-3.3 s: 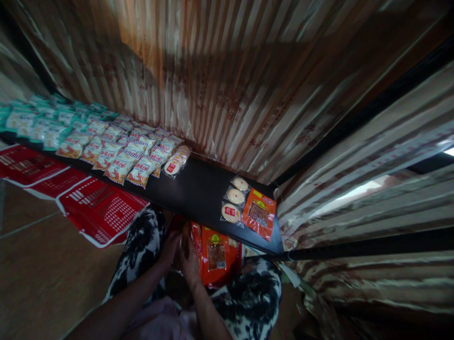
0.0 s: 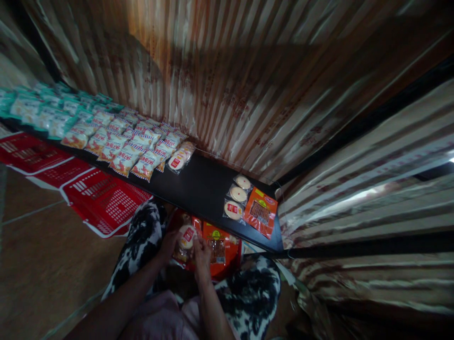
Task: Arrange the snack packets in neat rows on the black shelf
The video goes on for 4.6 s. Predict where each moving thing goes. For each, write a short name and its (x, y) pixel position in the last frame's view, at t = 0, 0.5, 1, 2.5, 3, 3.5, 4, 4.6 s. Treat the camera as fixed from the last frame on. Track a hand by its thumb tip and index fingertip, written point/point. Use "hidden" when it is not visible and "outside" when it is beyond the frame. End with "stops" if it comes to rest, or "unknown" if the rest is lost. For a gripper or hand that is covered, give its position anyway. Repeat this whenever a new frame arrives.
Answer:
round cracker packet with red label: (187, 236) (190, 251) (191, 246) (193, 241) (191, 239) (189, 224) (189, 201) (184, 186)
left hand: (183, 233)/(184, 238) (188, 242)/(188, 248) unknown
right hand: (195, 236)/(194, 239) (199, 240)/(199, 237) (200, 243)/(200, 239) (200, 247)/(198, 242) (198, 245)/(196, 244) (196, 232)/(196, 230) (194, 210)/(194, 210) (189, 193)/(190, 195)

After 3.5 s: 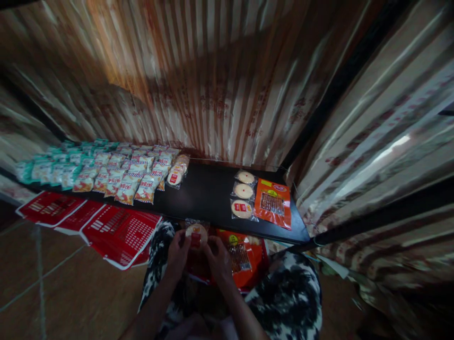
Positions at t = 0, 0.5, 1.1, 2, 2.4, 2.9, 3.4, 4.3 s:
round cracker packet with red label: (196, 236) (191, 213) (184, 200) (176, 186) stops
left hand: (190, 235)/(188, 232) (183, 217)/(182, 212) (178, 203)/(178, 198) (173, 189)/(171, 185) (175, 189)/(173, 184) (175, 189)/(174, 185) (176, 189)/(175, 185) (177, 194)/(182, 192)
right hand: (205, 243)/(206, 242) (197, 221)/(198, 221) (191, 205)/(192, 207) (183, 191)/(184, 192) (182, 188)/(183, 189) (180, 186)/(182, 187) (181, 186)/(182, 187) (191, 213)/(190, 213)

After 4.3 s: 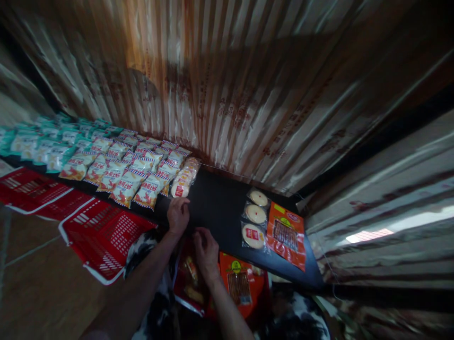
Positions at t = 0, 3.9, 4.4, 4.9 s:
round cracker packet with red label: hidden hidden (201, 274) (198, 264)
right hand: (198, 234)/(195, 231) (205, 297)/(196, 294) (206, 299)/(198, 292) (205, 293)/(200, 285)

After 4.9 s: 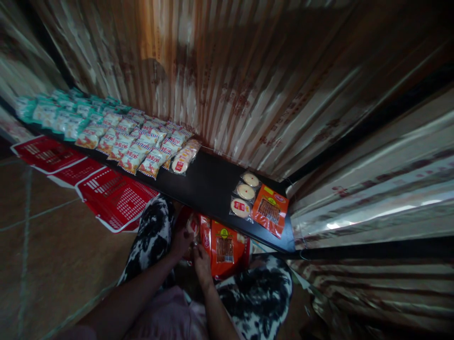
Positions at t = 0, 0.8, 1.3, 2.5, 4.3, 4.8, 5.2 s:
round cracker packet with red label: (192, 228) (193, 233) (191, 235) (198, 236) (202, 235) (202, 234) (201, 228)
left hand: (191, 234)/(191, 233) (190, 243)/(193, 239) (189, 240)/(186, 223) (194, 243)/(197, 229) (200, 241)/(203, 230) (196, 244)/(194, 227) (192, 232)/(193, 222)
right hand: (195, 248)/(192, 243) (198, 245)/(198, 244) (197, 245)/(199, 240) (205, 238)/(204, 233) (202, 246)/(201, 238) (203, 242)/(200, 236) (203, 236)/(200, 231)

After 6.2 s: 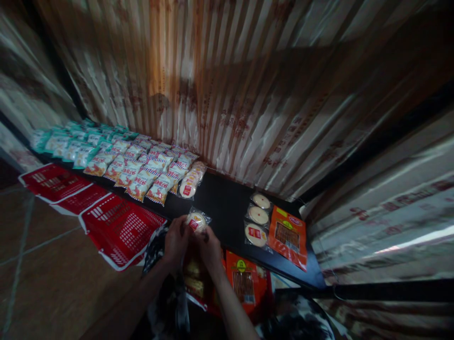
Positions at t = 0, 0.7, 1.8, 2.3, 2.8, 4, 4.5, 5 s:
round cracker packet with red label: (196, 223) (189, 210) (185, 197) (184, 196) stops
left hand: (187, 226)/(188, 218) (181, 214)/(182, 208) (182, 203)/(180, 194) (180, 199)/(179, 192) (180, 200)/(178, 193) (182, 198)/(180, 189) stops
right hand: (198, 232)/(197, 228) (196, 217)/(194, 217) (191, 204)/(192, 200) (188, 201)/(190, 197) (189, 197)/(188, 198) (190, 197)/(189, 201) (189, 197)/(192, 192) (190, 203)/(193, 194)

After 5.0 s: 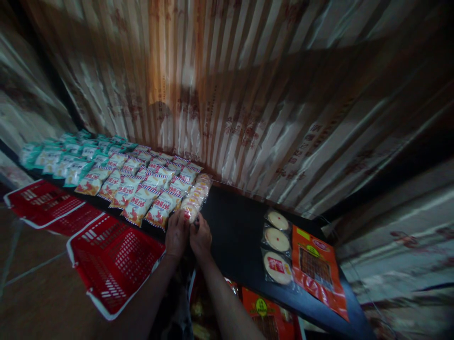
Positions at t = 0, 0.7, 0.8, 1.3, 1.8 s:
right hand: (195, 226)/(198, 214) (195, 228)/(196, 215) (195, 228)/(197, 215) (195, 229)/(196, 215) (198, 241)/(197, 227)

